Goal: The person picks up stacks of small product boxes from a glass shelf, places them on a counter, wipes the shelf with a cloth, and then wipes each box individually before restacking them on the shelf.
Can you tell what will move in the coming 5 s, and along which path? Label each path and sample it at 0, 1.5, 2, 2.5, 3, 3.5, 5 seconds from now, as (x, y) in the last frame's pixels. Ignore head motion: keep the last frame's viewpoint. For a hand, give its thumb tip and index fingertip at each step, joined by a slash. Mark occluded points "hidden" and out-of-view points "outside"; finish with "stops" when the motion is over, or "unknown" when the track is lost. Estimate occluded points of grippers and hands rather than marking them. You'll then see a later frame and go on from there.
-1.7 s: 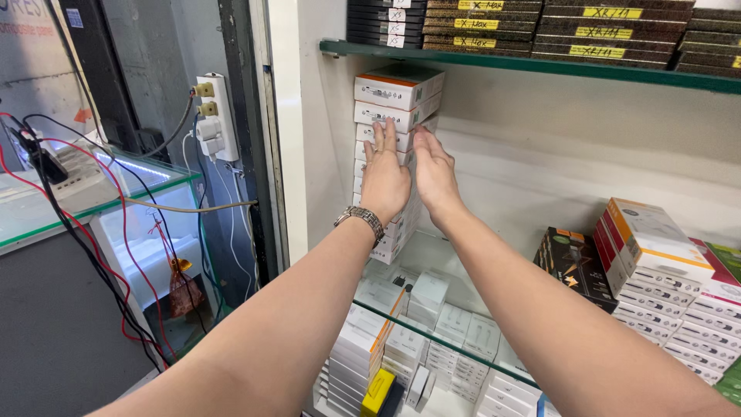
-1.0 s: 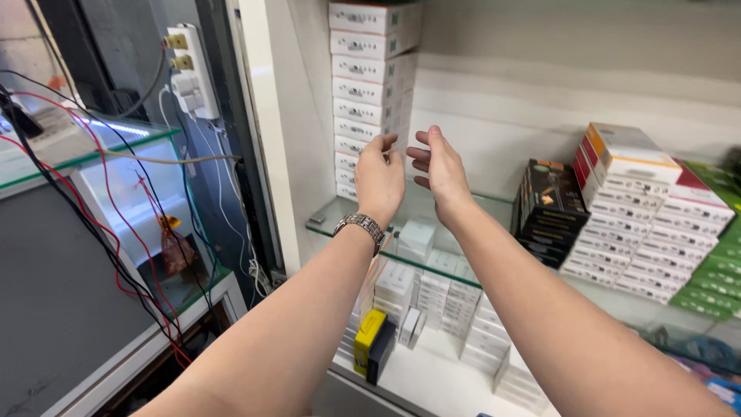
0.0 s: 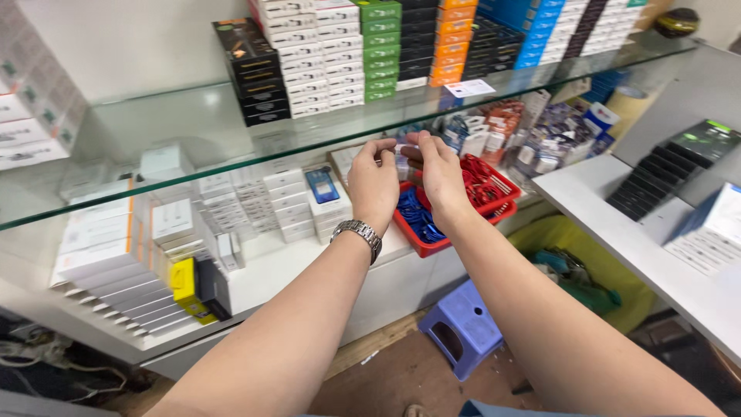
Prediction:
left hand: (385, 149)/(392, 146) outside outside outside outside outside outside
right hand: (426, 134)/(408, 138) outside outside outside outside unknown

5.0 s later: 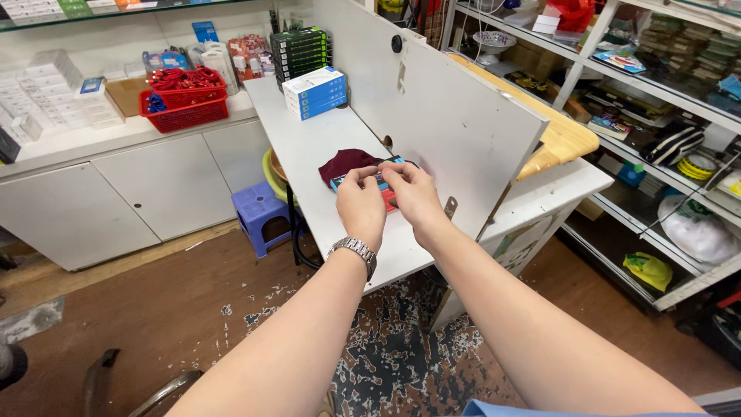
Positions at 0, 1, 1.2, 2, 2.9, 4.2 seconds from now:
stack of pink boxes with black-and-blue top box: (381, 185) (381, 185) (377, 183) (383, 189) (347, 151) (54, 105)
left hand: (368, 175)/(375, 171) (352, 139)/(354, 139) (362, 154)/(364, 163) (384, 165)/(383, 190) (340, 140)/(349, 164) (33, 90)/(63, 113)
right hand: (387, 171)/(380, 169) (388, 148)/(415, 154) (402, 166)/(406, 175) (395, 181)/(393, 185) (351, 141)/(346, 153) (49, 87)/(53, 105)

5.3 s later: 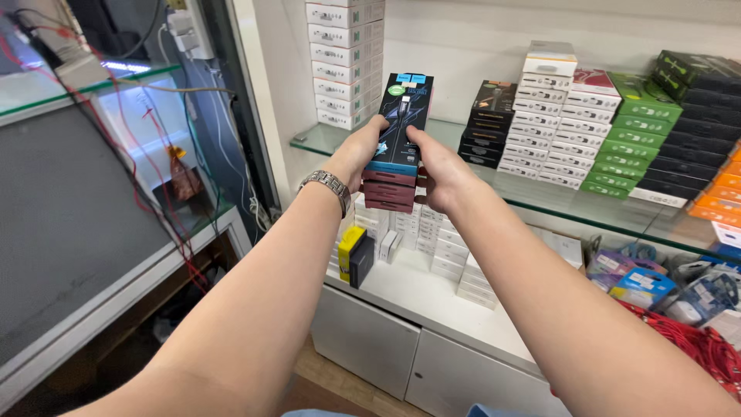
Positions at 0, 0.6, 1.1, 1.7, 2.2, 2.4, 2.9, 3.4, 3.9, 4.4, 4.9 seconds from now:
stack of pink boxes with black-and-blue top box: (398, 141) (371, 108) (364, 98) (354, 94) (351, 92) (355, 97) stops
stack of black boxes with orange lightning logo: (489, 123) (489, 123) (489, 123) (489, 123) (489, 123) (489, 123) (489, 123) (489, 123) (463, 113) (454, 116) (444, 138)
left hand: (386, 119)/(398, 140) (351, 71)/(370, 89) (345, 85)/(318, 119) (341, 89)/(313, 121) (332, 90)/(311, 122) (334, 102)/(319, 124) (428, 127)/(426, 130) (445, 150)/(439, 135) (427, 101)/(432, 123) (428, 89)/(449, 108) (409, 119)/(440, 150)
right hand: (409, 127)/(397, 148) (379, 88)/(373, 111) (362, 84)/(357, 103) (358, 83)/(358, 94) (361, 78)/(347, 97) (380, 88)/(367, 110) (457, 144)/(451, 150) (471, 152)/(459, 157) (483, 121)/(477, 132) (475, 118)/(463, 128) (470, 155)/(448, 154)

